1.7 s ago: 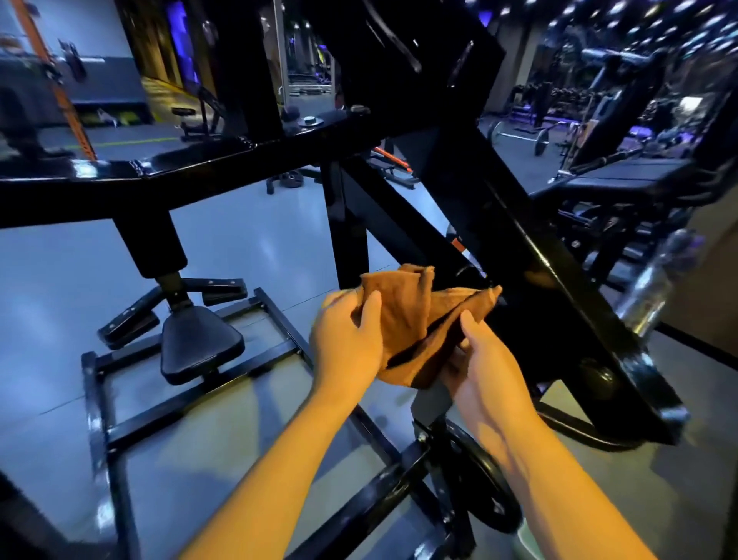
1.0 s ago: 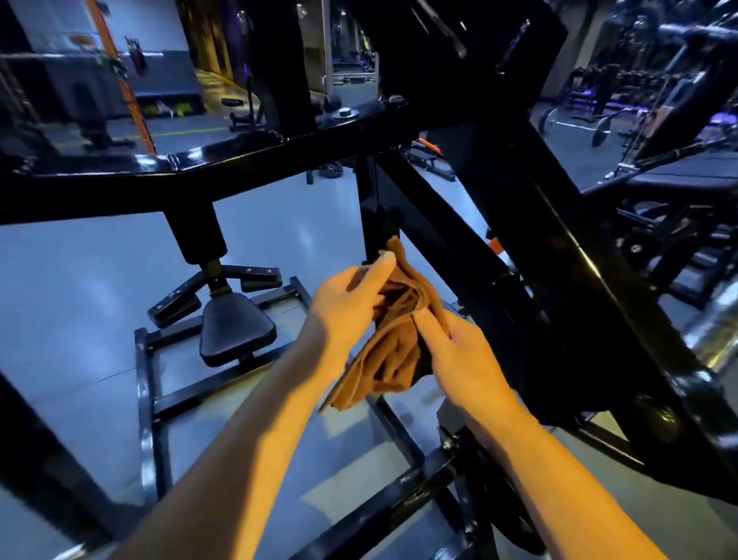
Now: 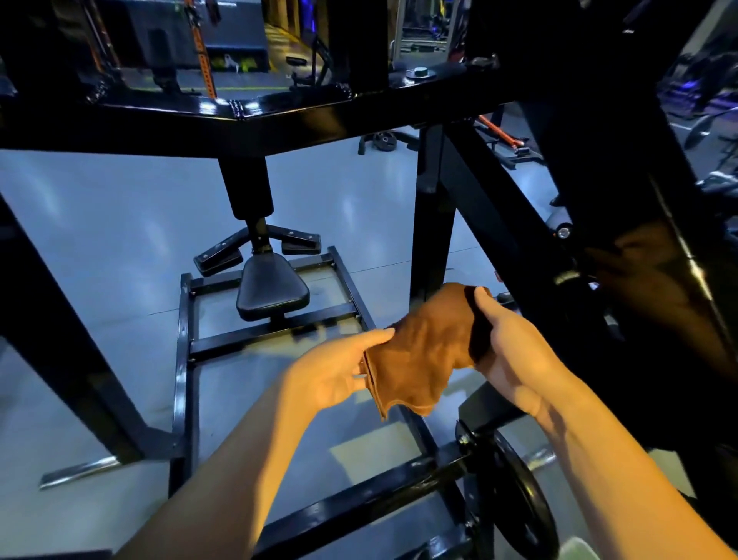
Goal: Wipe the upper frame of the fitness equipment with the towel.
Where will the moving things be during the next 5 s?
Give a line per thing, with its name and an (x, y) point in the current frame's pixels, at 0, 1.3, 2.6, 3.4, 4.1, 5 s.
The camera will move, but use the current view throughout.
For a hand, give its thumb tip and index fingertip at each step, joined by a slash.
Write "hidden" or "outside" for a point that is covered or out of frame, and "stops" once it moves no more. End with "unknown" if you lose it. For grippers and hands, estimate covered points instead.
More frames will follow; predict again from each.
brown towel: (424, 349) (398, 298) (393, 284) (427, 311) (420, 335) (394, 318)
left hand: (397, 330)/(398, 341) (342, 255)/(349, 238) (367, 236)/(379, 242) (321, 282)/(327, 290) (390, 235)/(414, 239) (399, 254)/(394, 241)
right hand: (475, 290)/(444, 311) (472, 245)/(464, 226) (452, 268)/(429, 288) (465, 231)/(464, 241) (433, 236)/(409, 227) (446, 274)/(431, 268)

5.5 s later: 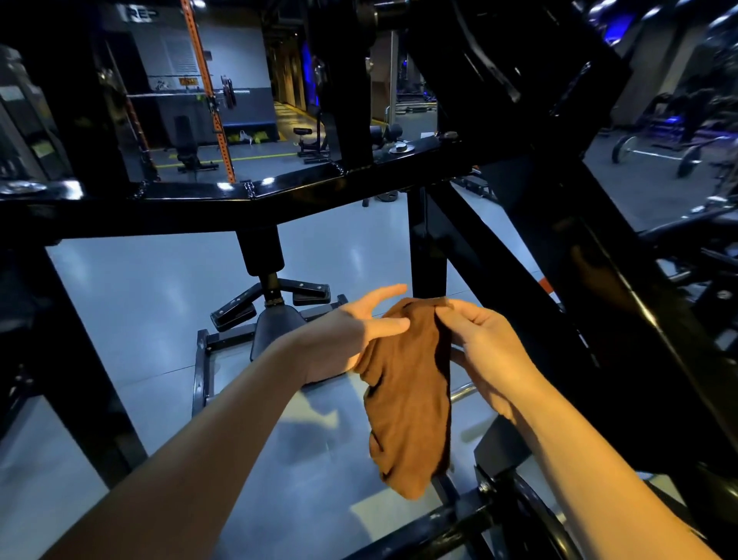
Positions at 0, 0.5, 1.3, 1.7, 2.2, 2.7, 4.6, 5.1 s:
brown towel: (408, 390) (442, 366) (393, 361) (385, 324) (396, 385) (385, 364) (411, 280) (418, 299)
left hand: (411, 324)/(412, 289) (398, 348)/(399, 349) (359, 288)/(368, 299) (329, 216)/(360, 246) (383, 333)/(392, 336) (366, 328)/(365, 326) (361, 288)/(377, 271) (375, 246)/(390, 274)
right hand: (440, 309)/(419, 307) (455, 306)/(442, 298) (440, 312)/(427, 317) (426, 244)/(413, 259) (412, 344)/(398, 362) (437, 336)/(430, 318) (447, 290)/(435, 261) (466, 288)/(453, 270)

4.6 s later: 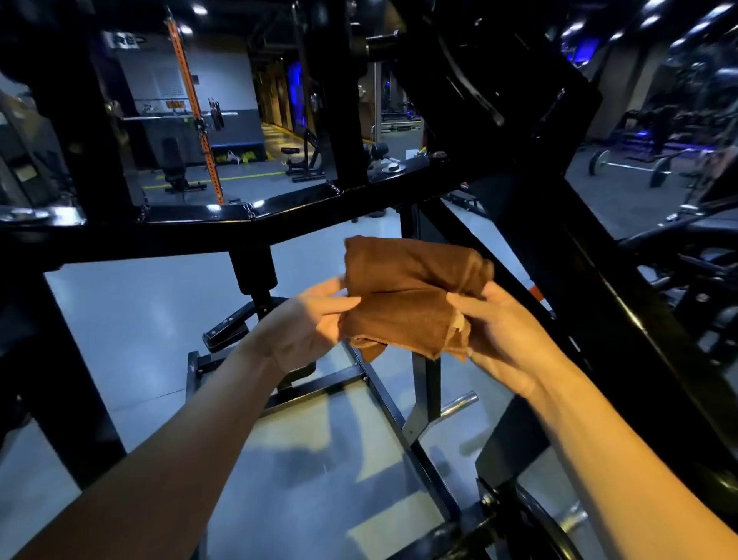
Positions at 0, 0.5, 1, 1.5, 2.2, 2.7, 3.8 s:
brown towel: (409, 294) (417, 312) (447, 359) (514, 367) (667, 284) (596, 227) (610, 231)
left hand: (361, 303)/(375, 286) (373, 263)/(388, 288) (436, 292)/(439, 276) (526, 341)/(540, 343) (529, 189)/(492, 168) (472, 165)/(460, 144) (507, 166)/(542, 117)
right hand: (444, 302)/(432, 275) (462, 300)/(449, 283) (453, 320)/(452, 320) (508, 358)/(543, 310) (666, 307)/(686, 263) (587, 253)/(611, 205) (601, 247)/(607, 242)

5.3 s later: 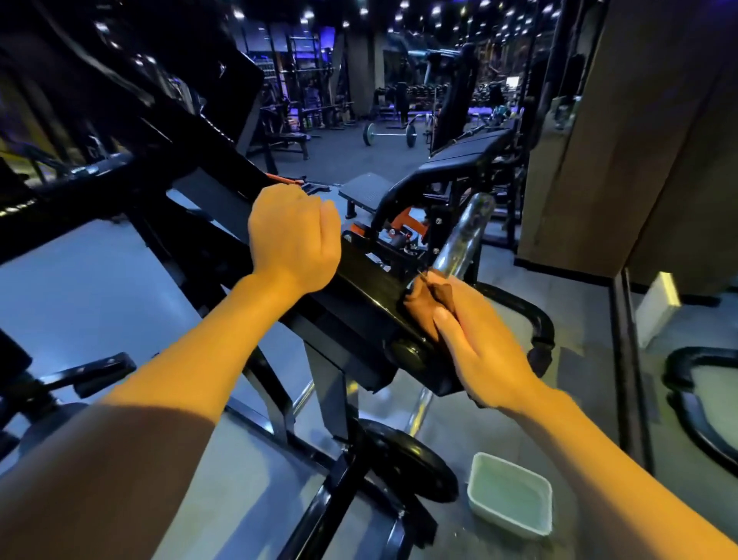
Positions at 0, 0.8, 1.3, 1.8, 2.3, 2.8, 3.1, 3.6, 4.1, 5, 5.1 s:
brown towel: (427, 303) (357, 247) (191, 153) (133, 108) (126, 87) (90, 58) (69, 44) (41, 23) (8, 2) outside outside
left hand: (321, 198)/(309, 242) (314, 190)/(322, 214) (85, 151)/(25, 103) outside outside outside outside outside outside outside outside
right hand: (440, 306)/(425, 287) (368, 255)/(366, 222) (191, 180)/(207, 129) (125, 134)/(151, 78) (121, 99)/(140, 74) (89, 70)/(105, 43) (72, 58)/(85, 27) (40, 37)/outside (13, 13)/outside outside outside

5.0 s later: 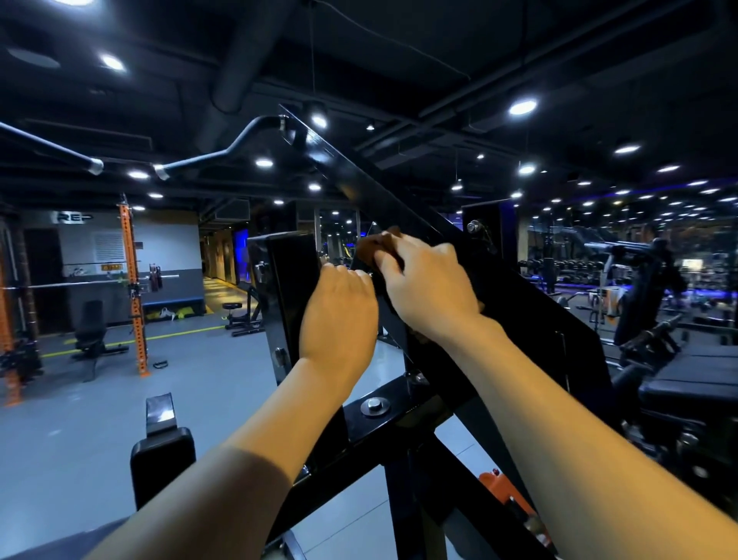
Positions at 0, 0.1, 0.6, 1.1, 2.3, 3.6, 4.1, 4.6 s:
brown towel: (376, 247) (376, 250) (374, 244) (376, 244) (387, 256) (490, 359) (559, 461) (487, 545)
left hand: (359, 303)/(350, 296) (359, 304)/(350, 290) (358, 302)/(351, 291) (355, 302)/(352, 291) (352, 305)/(351, 303) (398, 344)/(391, 310) (583, 460)/(581, 478) (442, 488)/(456, 470)
right hand: (383, 247)/(377, 246) (385, 257)/(380, 256) (380, 249)/(380, 243) (384, 248)/(379, 247) (397, 263)/(398, 252) (509, 378)/(498, 350) (588, 492)/(545, 425) (524, 478)/(499, 484)

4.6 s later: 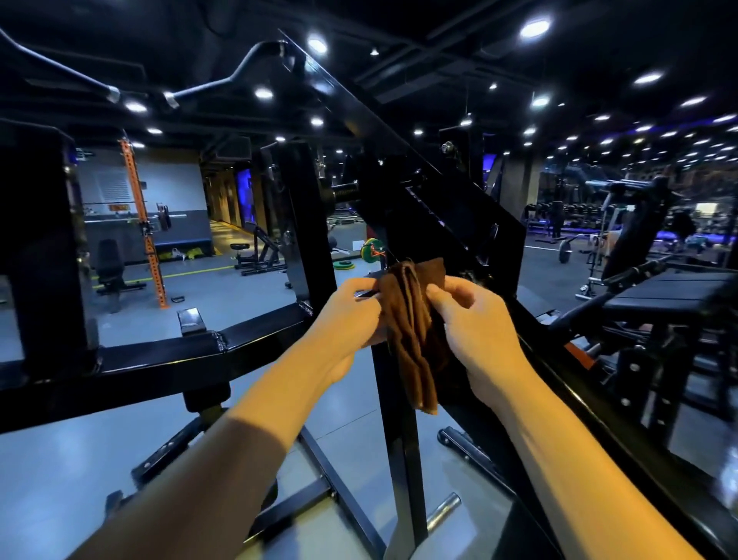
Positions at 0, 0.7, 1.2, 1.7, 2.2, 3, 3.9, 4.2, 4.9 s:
brown towel: (411, 323) (402, 343) (417, 286) (476, 266) (403, 198) (345, 148) (366, 158) (374, 167) (399, 187)
left hand: (389, 299)/(399, 291) (401, 277)/(420, 283) (421, 280)/(437, 278) (386, 233)/(399, 217) (340, 202)/(328, 182) (337, 194)/(319, 195) (340, 192)/(321, 198) (340, 192)/(322, 196) (341, 201)/(332, 184)
right hand: (432, 284)/(417, 286) (405, 300)/(408, 291) (428, 302)/(432, 262) (474, 288)/(497, 248) (403, 213)/(430, 176) (348, 149)/(358, 130) (372, 160)/(384, 153) (380, 170)/(392, 161) (405, 192)/(419, 190)

